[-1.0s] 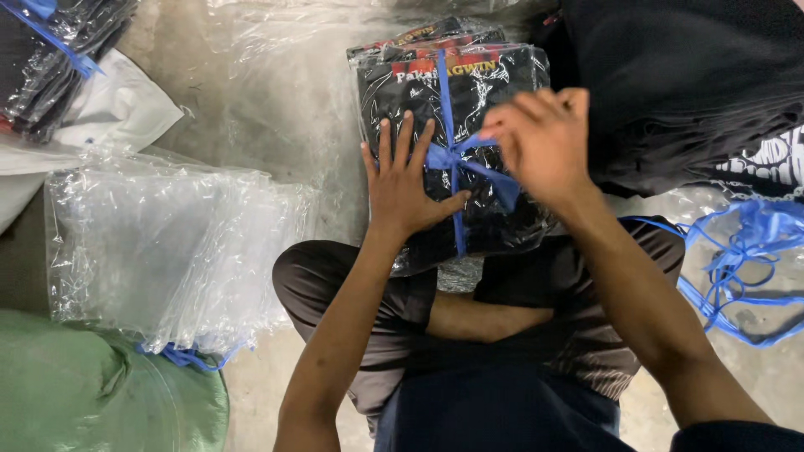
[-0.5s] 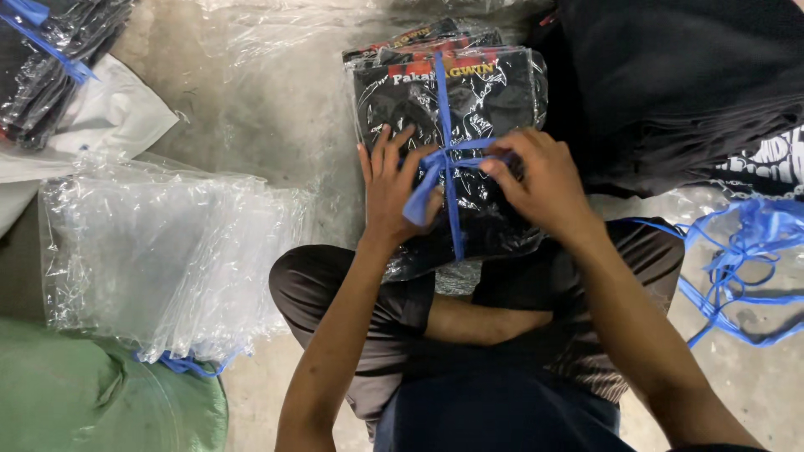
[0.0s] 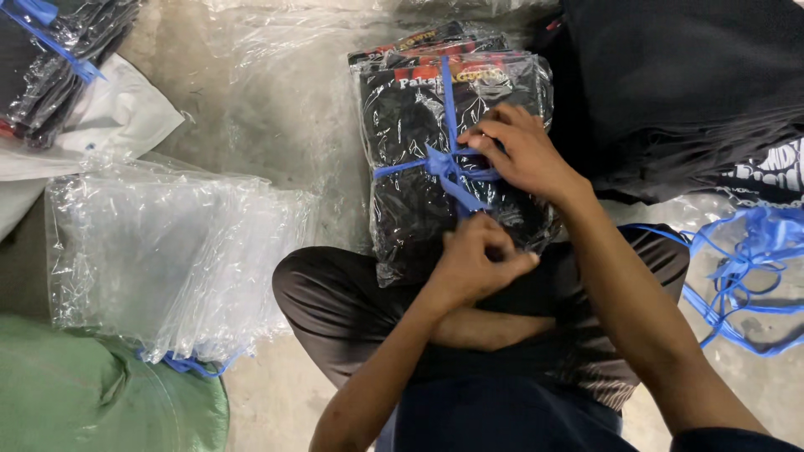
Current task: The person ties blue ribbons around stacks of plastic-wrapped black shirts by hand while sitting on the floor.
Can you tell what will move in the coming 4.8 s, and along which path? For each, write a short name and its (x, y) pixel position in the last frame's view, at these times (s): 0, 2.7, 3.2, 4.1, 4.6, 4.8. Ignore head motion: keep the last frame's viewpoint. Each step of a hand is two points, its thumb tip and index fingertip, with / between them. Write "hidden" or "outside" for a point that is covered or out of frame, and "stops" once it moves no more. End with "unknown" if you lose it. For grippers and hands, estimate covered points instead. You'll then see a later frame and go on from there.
blue ribbon: (445, 166) (591, 164) (720, 211) (792, 237) hidden hidden
bunch of blue ribbons: (749, 264) (749, 264) (749, 264) (754, 277) (726, 282) (755, 236)
stack of plastic-wrapped black shirts: (455, 163) (455, 163) (482, 184) (462, 187) (466, 184) (453, 174)
left hand: (538, 271)/(512, 274) (552, 178)/(500, 41) (499, 250)/(417, 190) (478, 243)/(404, 204) (481, 249)/(400, 209) (559, 269)/(484, 183)

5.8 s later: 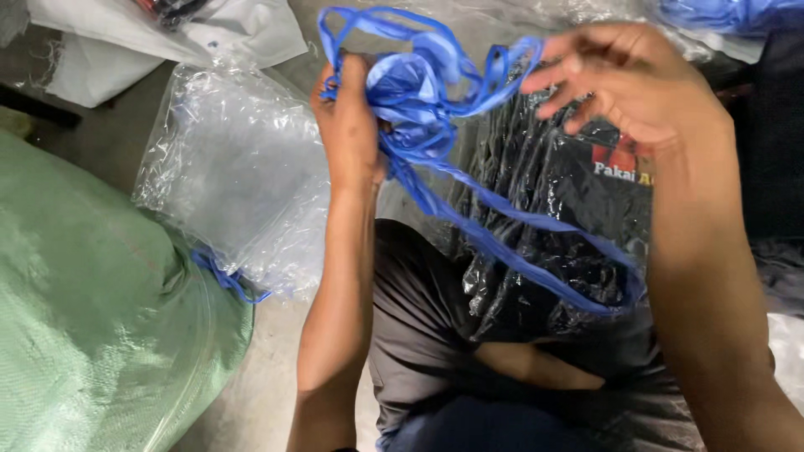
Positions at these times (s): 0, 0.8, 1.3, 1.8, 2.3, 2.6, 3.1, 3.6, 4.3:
bunch of blue ribbons: (412, 107) (385, 115) (406, 104) (248, 112) (138, 268) (235, 270) (268, 312) stops
stack of plastic-wrapped black shirts: (559, 207) (559, 207) (559, 207) (559, 207) (559, 207) (559, 207) (559, 207) (582, 211) (583, 141)
left hand: (366, 65)/(365, 89) (378, 35)/(422, 55) (215, 199)/(239, 193) (173, 281)/(163, 263) (156, 304)/(128, 290) (249, 286)/(245, 290) (246, 355)/(215, 302) (478, 301)/(424, 236) (518, 86)/(480, 96)
right hand: (555, 85)/(532, 49) (376, 143)/(381, 37) (403, 107)/(407, 92) (227, 118)/(215, 83) (149, 227)/(137, 159) (324, 221)/(327, 186) (712, 307)/(721, 286) (662, 282)/(677, 267) (752, 118)/(699, 138)

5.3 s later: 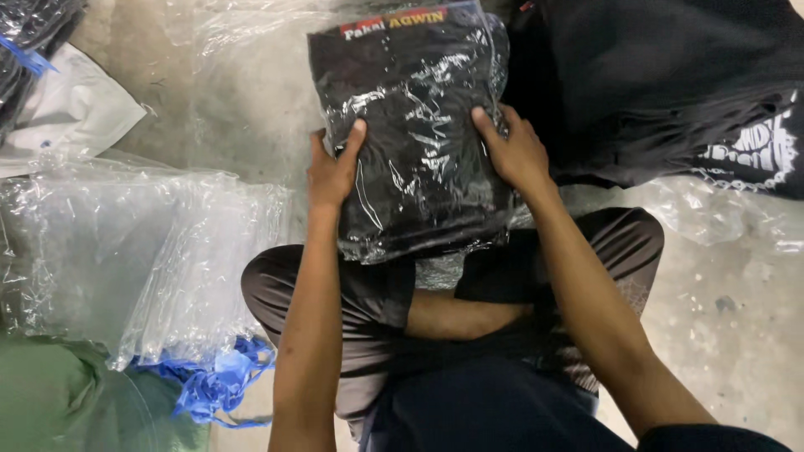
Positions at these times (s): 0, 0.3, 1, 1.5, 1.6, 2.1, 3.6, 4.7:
black printed shirt: (415, 126) (417, 128) (417, 128) (417, 128) (417, 128) (417, 128) (424, 142) (682, 47)
clear plastic bag: (415, 129) (416, 130) (420, 131) (425, 138) (422, 138) (419, 145) (426, 148) (432, 153)
left hand: (367, 129)/(331, 137) (366, 112)/(308, 93) (441, 103)/(410, 56) (443, 95)/(403, 47) (439, 96)/(406, 43) (443, 118)/(413, 65) (428, 101)/(406, 65) (450, 133)/(407, 88)
right hand: (475, 119)/(494, 114) (509, 145)/(524, 135) (504, 186)/(508, 181) (547, 225)/(586, 188) (504, 228)/(531, 180) (478, 269)/(462, 235) (457, 214)/(461, 203) (758, 97)/(746, 98)

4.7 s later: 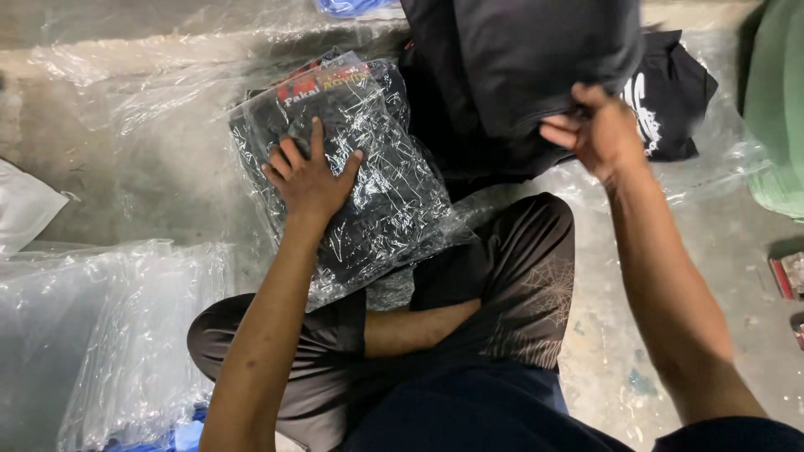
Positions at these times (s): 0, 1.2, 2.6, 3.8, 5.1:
black printed shirt: (540, 63) (514, 82) stops
clear plastic bag: (352, 182) (326, 187) (37, 351) hidden hidden
left hand: (361, 161)/(316, 131) (287, 286)/(270, 279) outside (342, 141)/(317, 113) (343, 139)/(316, 109)
right hand: (584, 89)/(581, 91) (427, 228)/(440, 221) (483, 215)/(482, 199) (439, 167)/(450, 171) (409, 246)/(412, 195)

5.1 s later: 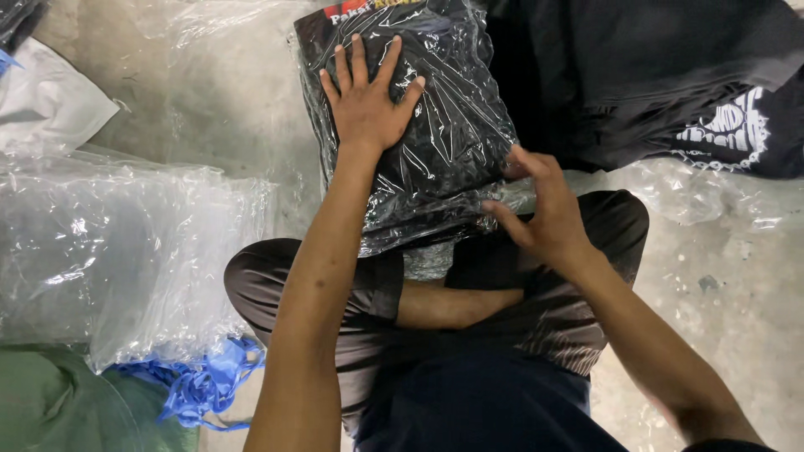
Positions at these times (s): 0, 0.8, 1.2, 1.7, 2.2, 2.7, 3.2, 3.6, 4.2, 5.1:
black printed shirt: (408, 113) (413, 116) (408, 124) (660, 294) (662, 164) (663, 56) stops
clear plastic bag: (412, 123) (415, 128) (417, 130) (426, 147) (426, 132) (429, 137) (428, 138) (411, 117) (353, 158) (21, 283)
left hand: (424, 86)/(398, 44) (426, 94)/(393, 51) (422, 99)/(380, 62) (402, 93)/(363, 51) (430, 135)/(387, 86) (419, 150)/(387, 98) (392, 273)/(383, 270) (369, 229)/(350, 235) (287, 177)/(285, 157) (149, 266)/(119, 260)
right hand: (477, 221)/(497, 165) (453, 206)/(451, 208) (456, 197)/(481, 225) (797, 292)/(760, 262) unknown

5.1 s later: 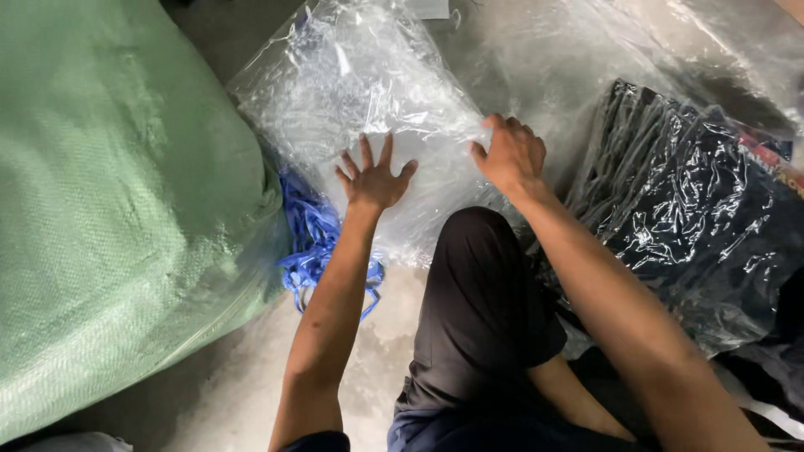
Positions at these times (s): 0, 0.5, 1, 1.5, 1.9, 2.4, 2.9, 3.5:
clear plastic bag: (358, 107) (450, 118) hidden hidden hidden hidden hidden hidden
clear plastic bag: (697, 226) (697, 226) (668, 230) (676, 235) (685, 229) (672, 237) (688, 235) (693, 239)
left hand: (417, 166)/(388, 138) (533, 141)/(501, 95) (729, 271)/(727, 211) (793, 294)/(790, 224) (802, 277)/(784, 205) outside/(780, 196) (795, 257)/(778, 196) (795, 246)/(777, 192)
right hand: (475, 147)/(489, 127) (744, 322)/(753, 309) (727, 366)/(728, 362) (747, 371)/(750, 370) (775, 372)/(773, 367) outside (703, 363)/(701, 352) (643, 332)/(659, 305)

